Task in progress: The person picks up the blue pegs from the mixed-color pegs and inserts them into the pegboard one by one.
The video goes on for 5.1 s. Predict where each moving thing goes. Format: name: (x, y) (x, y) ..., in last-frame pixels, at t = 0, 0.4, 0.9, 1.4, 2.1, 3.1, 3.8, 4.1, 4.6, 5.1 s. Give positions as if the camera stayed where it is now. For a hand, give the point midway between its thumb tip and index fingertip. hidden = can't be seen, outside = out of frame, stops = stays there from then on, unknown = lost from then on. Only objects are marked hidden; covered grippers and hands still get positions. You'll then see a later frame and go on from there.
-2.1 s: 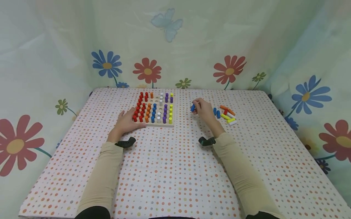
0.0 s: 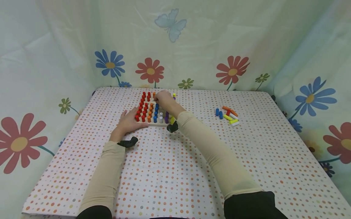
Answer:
right hand: (162, 102) (164, 101) (163, 101) (164, 100) (164, 101) (166, 104) (188, 104) (209, 104) (222, 109) (224, 110)

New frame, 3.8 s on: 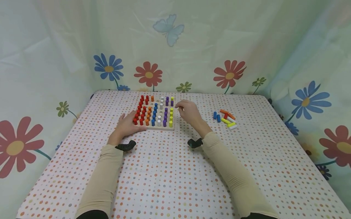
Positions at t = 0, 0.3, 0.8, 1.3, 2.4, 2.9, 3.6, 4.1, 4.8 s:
blue peg: (215, 115) (215, 115) (215, 115) (215, 113) (212, 112) (207, 114) (190, 114) (168, 95) (159, 99)
right hand: (185, 106) (207, 107) (220, 112) (221, 113) (218, 107) (212, 110) (198, 112) (173, 96) (167, 99)

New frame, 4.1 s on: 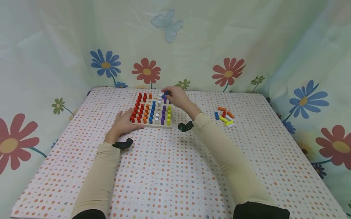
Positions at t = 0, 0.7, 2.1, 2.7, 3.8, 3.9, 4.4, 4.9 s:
blue peg: (166, 93) (157, 97) (161, 96) (155, 99) stops
right hand: (171, 94) (165, 97) (168, 95) (161, 99) (161, 98) (164, 100) (177, 109) (200, 102)

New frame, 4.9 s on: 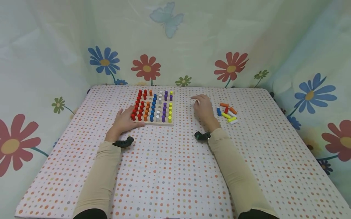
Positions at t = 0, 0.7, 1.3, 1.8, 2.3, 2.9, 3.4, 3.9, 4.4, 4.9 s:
blue peg: (219, 112) (219, 112) hidden hidden (204, 101) (176, 94) (157, 91) (156, 93) stops
right hand: (202, 99) (225, 104) (223, 108) (219, 105) (210, 100) (185, 92) (164, 89) (164, 91) (162, 93) (163, 95)

